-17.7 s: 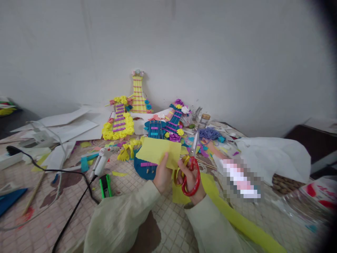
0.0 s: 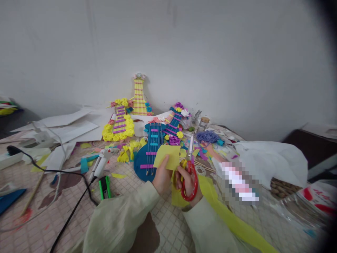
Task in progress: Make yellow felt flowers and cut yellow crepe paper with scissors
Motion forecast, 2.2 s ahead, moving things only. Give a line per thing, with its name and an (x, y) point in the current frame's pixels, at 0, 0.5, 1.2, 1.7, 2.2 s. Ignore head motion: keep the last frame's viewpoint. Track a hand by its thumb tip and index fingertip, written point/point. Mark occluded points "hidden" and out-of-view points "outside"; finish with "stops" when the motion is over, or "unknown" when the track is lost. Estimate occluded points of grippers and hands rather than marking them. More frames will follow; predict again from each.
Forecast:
red-handled scissors: (190, 167) (202, 163) (199, 164) (209, 163) (204, 161)
small yellow crepe paper sheet: (167, 157) (175, 152) (178, 167) (184, 163) (177, 159)
left hand: (170, 154)/(182, 156) (167, 149)/(173, 147) unknown
right hand: (179, 165)/(179, 177) (190, 160)/(190, 171) (181, 166)/(184, 171) (192, 159)/(198, 162) (188, 160)/(192, 162)

